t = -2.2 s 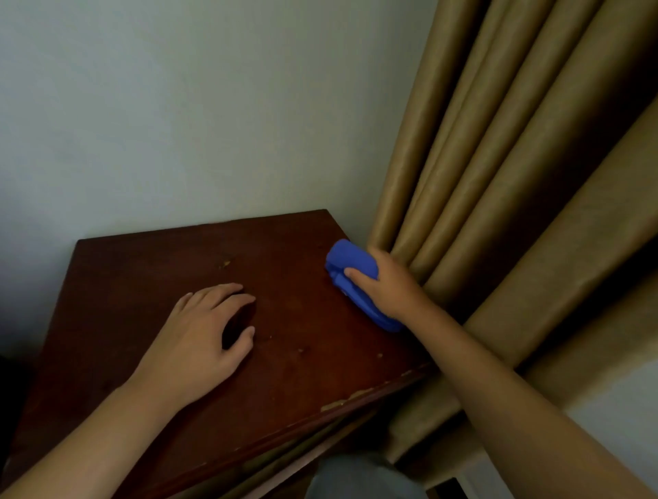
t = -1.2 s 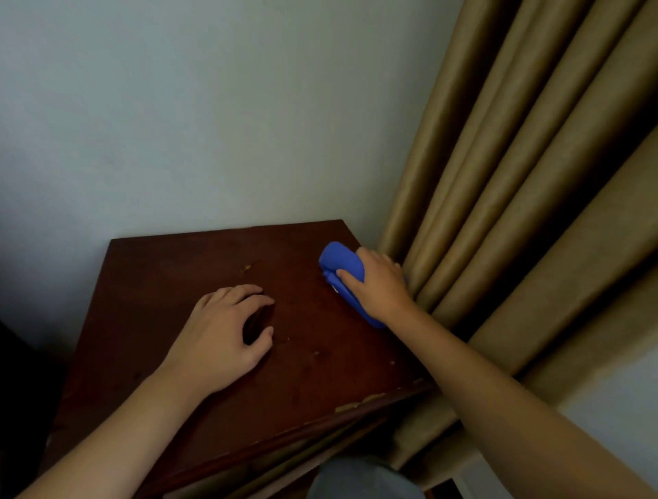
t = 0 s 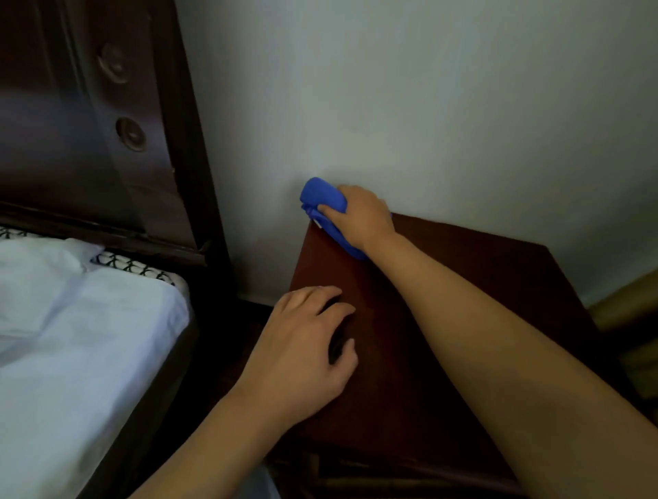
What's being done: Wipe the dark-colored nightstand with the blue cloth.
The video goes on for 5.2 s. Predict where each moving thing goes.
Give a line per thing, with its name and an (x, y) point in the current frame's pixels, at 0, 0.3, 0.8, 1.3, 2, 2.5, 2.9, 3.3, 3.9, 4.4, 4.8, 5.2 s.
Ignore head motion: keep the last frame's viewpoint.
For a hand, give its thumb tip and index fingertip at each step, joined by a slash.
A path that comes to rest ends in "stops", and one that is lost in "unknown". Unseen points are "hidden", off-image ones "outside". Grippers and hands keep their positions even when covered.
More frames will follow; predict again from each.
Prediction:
blue cloth: (329, 214) (303, 211) (274, 297) (281, 258) (267, 413) (357, 411) (349, 407) (522, 443) (612, 419) (528, 268) (511, 311) (511, 265)
left hand: (354, 341)/(354, 307) (354, 340)/(354, 308) (264, 425)/(273, 379) (257, 437)/(264, 387) (237, 454)/(236, 437) (259, 432)/(268, 406) (298, 420)/(304, 393) (448, 423)/(450, 379) (478, 353)/(472, 322) stops
right hand: (320, 205)/(334, 209) (297, 209)/(314, 212) (264, 299)/(290, 294) (271, 255)/(299, 260) (261, 420)/(289, 404) (353, 401)/(377, 402) (348, 399)/(370, 398) (521, 428)/(552, 450) (604, 392)/(617, 400) (524, 258)/(537, 260) (509, 299)/(522, 295) (506, 253)/(521, 261)

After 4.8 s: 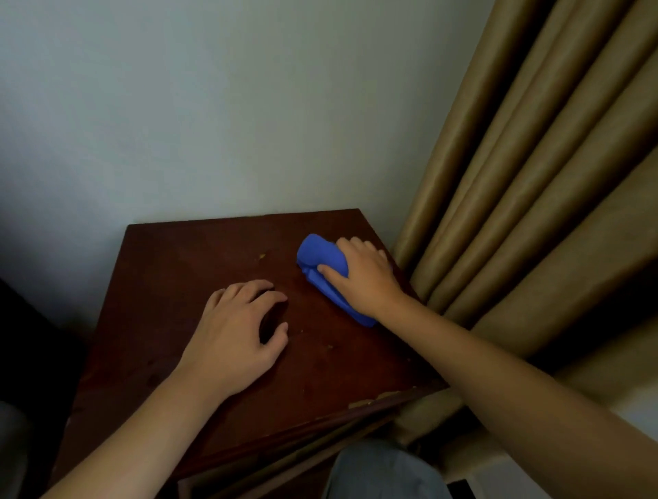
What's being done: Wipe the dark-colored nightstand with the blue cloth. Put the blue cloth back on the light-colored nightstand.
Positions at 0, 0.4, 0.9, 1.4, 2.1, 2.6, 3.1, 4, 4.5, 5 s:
blue cloth: (329, 274) (328, 234) (294, 245) (239, 277) (240, 326) (344, 319) (365, 235) hidden hidden hidden
left hand: (286, 323)/(286, 297) (286, 322)/(286, 296) (282, 321)/(281, 298) (178, 349)/(184, 317) (170, 353)/(178, 325) (173, 350)/(177, 328) (52, 195)/(84, 194) unknown
right hand: (322, 264)/(336, 257) (320, 225)/(336, 228) (285, 237)/(302, 232) (228, 270)/(247, 258) (224, 320)/(238, 306) (333, 305)/(351, 310) (351, 204)/(375, 219) unknown

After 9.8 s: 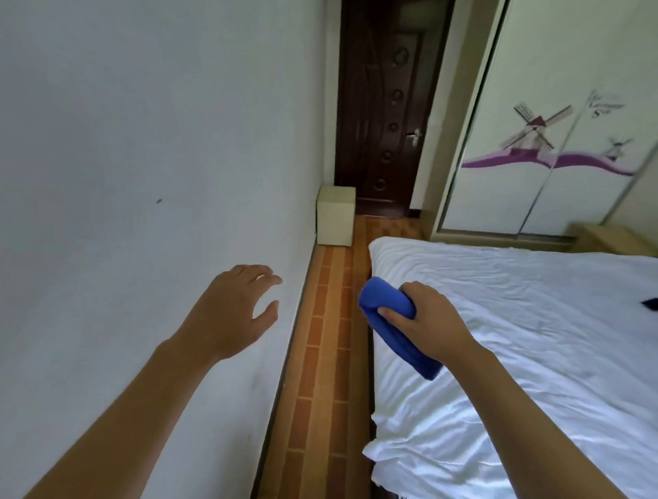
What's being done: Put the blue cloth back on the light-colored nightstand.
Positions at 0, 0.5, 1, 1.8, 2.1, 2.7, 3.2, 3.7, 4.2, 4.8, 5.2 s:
blue cloth: (394, 324) (407, 298) (399, 236) (387, 182) (379, 172) (378, 154) (390, 144) (378, 140) (364, 134) (361, 137) (355, 150)
left hand: (274, 302)/(276, 284) (305, 263)/(309, 249) (324, 212)/(323, 206) (335, 168)/(334, 165) (336, 157)/(336, 156) (343, 143)/(343, 142) (355, 137)/(353, 137) (347, 134)/(345, 134) (337, 128)/(336, 130) (339, 131)/(338, 134) (339, 145)/(338, 147)
right hand: (383, 306)/(396, 311) (399, 281)/(414, 288) (394, 224)/(403, 229) (382, 175)/(389, 177) (375, 166)/(380, 167) (375, 149)/(380, 150) (387, 140)/(390, 141) (375, 135)/(378, 138) (361, 130)/(365, 133) (358, 134)/(361, 137) (353, 148)/(355, 150)

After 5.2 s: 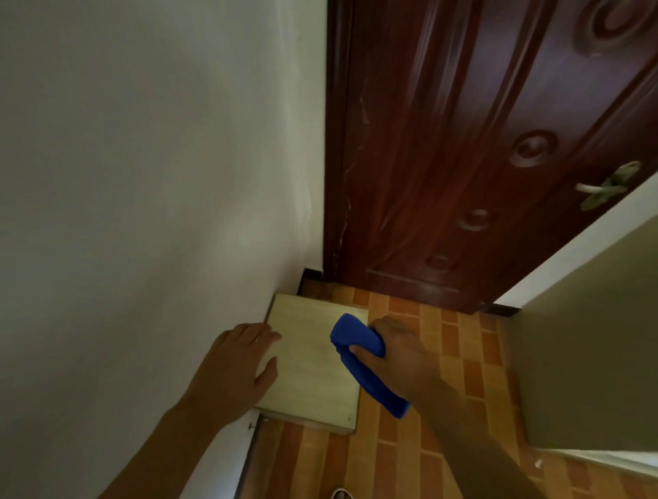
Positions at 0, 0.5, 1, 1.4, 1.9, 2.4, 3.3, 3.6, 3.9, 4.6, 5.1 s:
blue cloth: (364, 360) (326, 354) (321, 367) (329, 370) (327, 372) (325, 364) stops
left hand: (274, 359)/(276, 342) (298, 354)/(302, 342) (303, 365)/(306, 355) (322, 353)/(324, 341) (319, 358)/(319, 349) (318, 358)/(318, 353) (307, 394)/(310, 384) (312, 376)/(315, 365) (308, 378)/(310, 359) (311, 373)/(308, 346) (308, 378)/(311, 367)
right hand: (354, 344)/(365, 345) (320, 346)/(329, 343) (316, 370)/(324, 355) (340, 363)/(341, 352) (341, 369)/(343, 360) (333, 361)/(333, 355) (322, 386)/(323, 375) (326, 374)/(327, 356) (335, 387)/(335, 358) (329, 380)/(334, 350) (336, 382)/(337, 361)

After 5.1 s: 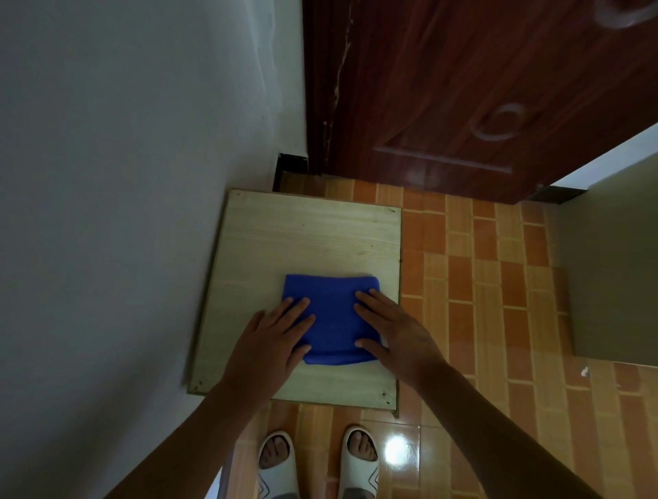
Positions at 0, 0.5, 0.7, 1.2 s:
blue cloth: (332, 319) (318, 307) (305, 293) (313, 295)
left hand: (308, 342)/(310, 318) (299, 344)/(299, 315) (288, 326)/(285, 299) (295, 289)/(288, 254)
right hand: (358, 339)/(357, 301) (341, 333)/(337, 302) (325, 320)/(324, 288) (344, 296)/(348, 254)

